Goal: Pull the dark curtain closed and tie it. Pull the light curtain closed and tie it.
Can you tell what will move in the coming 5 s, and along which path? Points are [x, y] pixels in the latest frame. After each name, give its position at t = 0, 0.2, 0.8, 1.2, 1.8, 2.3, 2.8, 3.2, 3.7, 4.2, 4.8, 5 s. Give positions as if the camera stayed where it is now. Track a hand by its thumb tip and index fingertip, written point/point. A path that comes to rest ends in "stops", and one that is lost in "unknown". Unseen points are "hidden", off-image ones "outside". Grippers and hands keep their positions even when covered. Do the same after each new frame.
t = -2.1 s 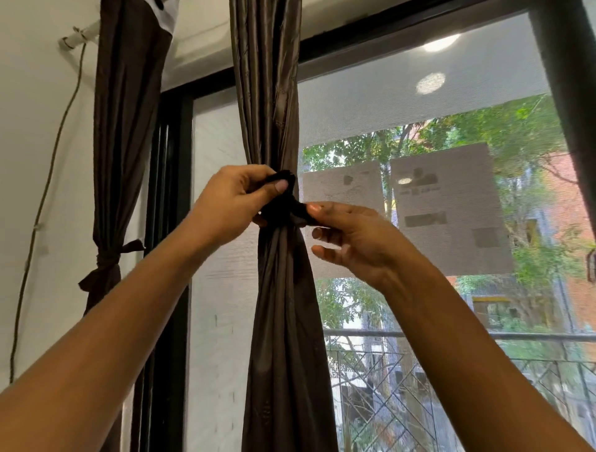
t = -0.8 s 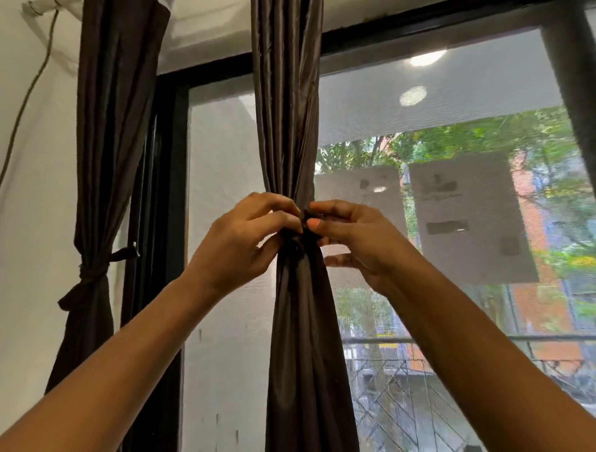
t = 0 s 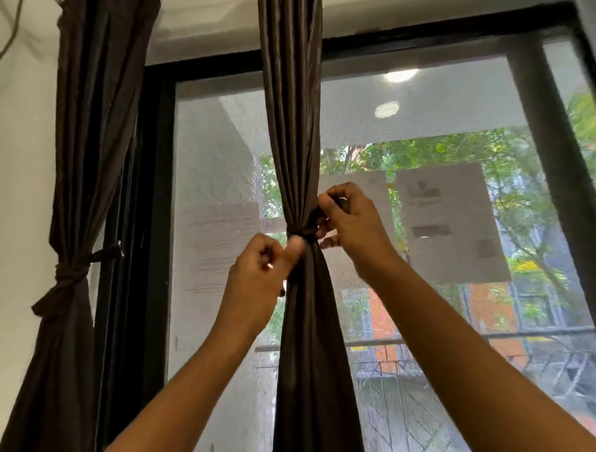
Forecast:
dark brown curtain: [307, 275] [306, 275] [309, 284] [313, 316] outside stops
dark fabric tieback: [304, 231] [302, 239] [308, 244] [308, 241] [308, 241] hidden hidden hidden hidden hidden hidden hidden
left hand: [298, 240]/[288, 255] [297, 252]/[288, 251] [321, 315]/[317, 300] [314, 385]/[300, 358] outside outside outside/[583, 52] [535, 62]/[519, 56] outside/[589, 19] outside outside outside
right hand: [322, 197]/[323, 201] [327, 219]/[325, 218] [323, 295]/[323, 295] [334, 386]/[324, 379] outside outside outside outside outside outside outside outside

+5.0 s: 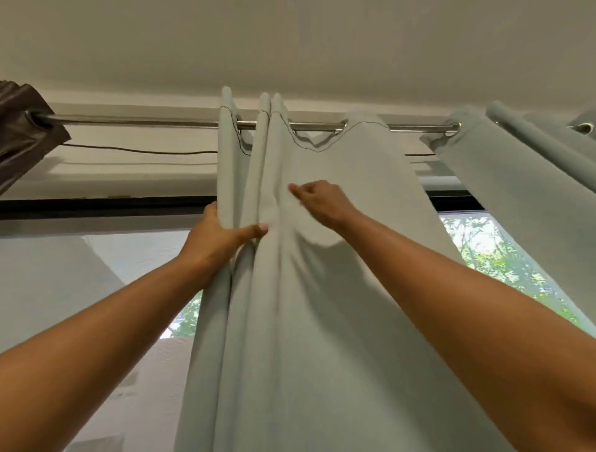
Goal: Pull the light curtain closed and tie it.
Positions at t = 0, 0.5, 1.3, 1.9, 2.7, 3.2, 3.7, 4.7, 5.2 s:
light gray-green curtain: [321, 298] [324, 299] [291, 315] [339, 307] [294, 430] outside hidden hidden hidden
left hand: [272, 220]/[236, 205] [265, 235]/[239, 205] [236, 207]/[238, 195] [313, 176]/[306, 194] [204, 358]/[207, 333] outside/[298, 450] unknown
right hand: [289, 189]/[299, 198] [339, 188]/[339, 184] [313, 228]/[324, 195] [324, 213]/[310, 217] [357, 335]/[315, 354] outside unknown

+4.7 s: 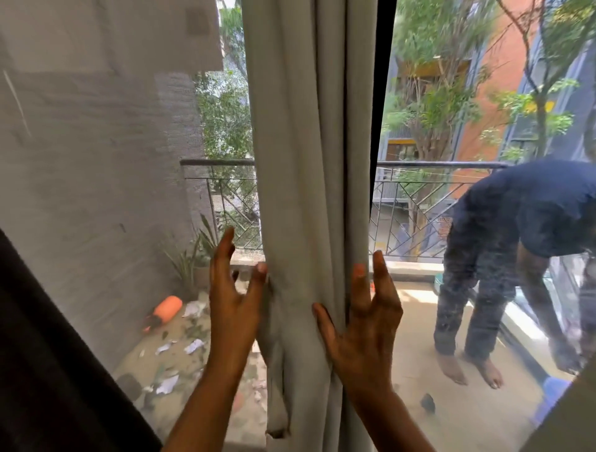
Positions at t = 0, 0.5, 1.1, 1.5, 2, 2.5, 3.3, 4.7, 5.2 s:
light gray-green curtain: [312, 233] [286, 240] [234, 275] [220, 317] [221, 307] [171, 336] [234, 333] [318, 305] [324, 304]
left hand: [261, 258]/[238, 227] [219, 294]/[212, 284] [148, 361]/[161, 339] [146, 362]/[130, 355] [158, 369]/[128, 325] [118, 357]/[61, 377] [170, 345]/[172, 343] [266, 352]/[258, 330] [272, 365]/[262, 338]
right hand: [319, 299]/[365, 255] [281, 296]/[306, 251] [195, 365]/[205, 316] [137, 433]/[152, 439] [221, 358]/[269, 323] [155, 409]/[158, 393] [168, 400]/[176, 366] [285, 358]/[282, 327] [281, 371]/[276, 351]

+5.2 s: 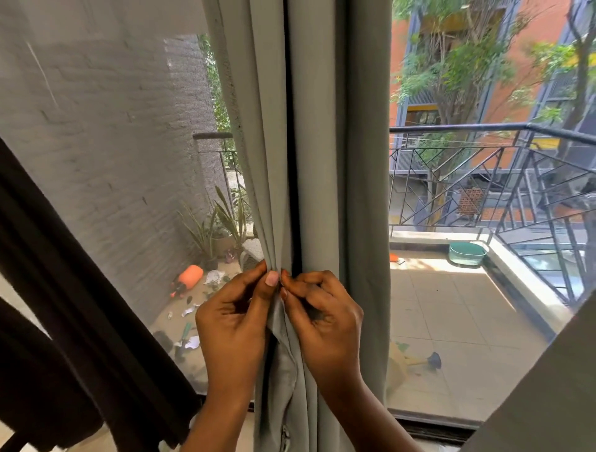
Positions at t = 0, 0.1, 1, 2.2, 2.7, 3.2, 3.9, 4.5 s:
light gray-green curtain: [321, 233] [321, 232] [316, 243] [304, 349] [325, 268] [333, 258] [338, 267] [332, 259]
left hand: [277, 278]/[268, 258] [277, 271]/[265, 257] [269, 286]/[255, 268] [223, 386]/[207, 350] [302, 299]/[290, 285] [302, 280]/[299, 267] [322, 291]/[320, 277] [311, 276]/[299, 275]
right hand: [286, 288]/[282, 273] [283, 294]/[274, 278] [310, 291]/[310, 269] [349, 375]/[395, 335] [359, 306]/[362, 291] [341, 305]/[341, 283] [333, 306]/[333, 285] [356, 258]/[376, 228]

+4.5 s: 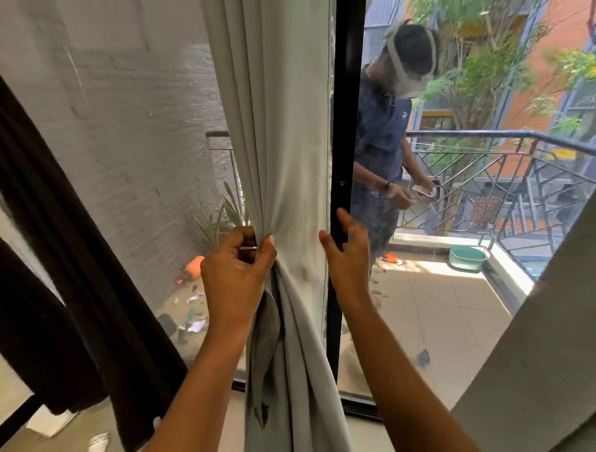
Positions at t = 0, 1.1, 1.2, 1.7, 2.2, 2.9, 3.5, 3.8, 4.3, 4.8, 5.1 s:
light gray-green curtain: [289, 224] [265, 217] [264, 215] [248, 216] [233, 205] [228, 195] [248, 209] [245, 212] [243, 217] [246, 214] [240, 205]
left hand: [270, 234]/[264, 236] [268, 243]/[261, 232] [266, 243]/[257, 232] [244, 234]/[242, 232] [207, 219]/[205, 220] [196, 212]/[192, 215] [223, 236]/[225, 231] [237, 235]/[228, 227] [236, 244]/[231, 235] [234, 244]/[256, 225] [237, 234]/[247, 215]
right hand: [318, 231]/[337, 208] [276, 250]/[277, 235] [272, 252]/[272, 238] [250, 266]/[249, 245] [272, 213]/[279, 201] [262, 226]/[269, 228] [262, 225]/[276, 230] [263, 252]/[270, 241] [245, 249]/[251, 247] [266, 246]/[273, 241] [245, 243]/[248, 236]

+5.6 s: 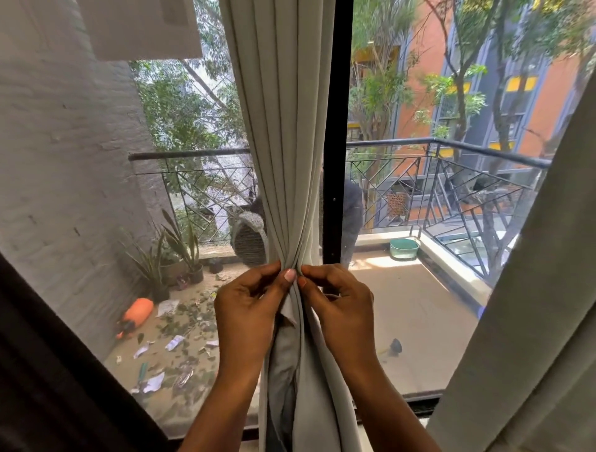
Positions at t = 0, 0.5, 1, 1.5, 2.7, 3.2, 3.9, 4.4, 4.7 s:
light gray-green curtain: [291, 238] [285, 230] [280, 228] [306, 236] [286, 229] [269, 224] [282, 222] [293, 230] [296, 227]
left hand: [294, 275]/[284, 261] [280, 257]/[277, 255] [265, 257]/[261, 254] [311, 268]/[302, 260] [285, 266]/[286, 253] [248, 261]/[258, 248] [258, 261]/[255, 247] [308, 284]/[288, 245] [296, 293]/[315, 255]
right hand: [300, 278]/[299, 266] [312, 280]/[300, 272] [317, 244]/[319, 245] [323, 274]/[324, 261] [336, 263]/[338, 243] [300, 299]/[319, 314] [332, 244]/[333, 245] [316, 288]/[325, 286] [320, 281]/[327, 280]

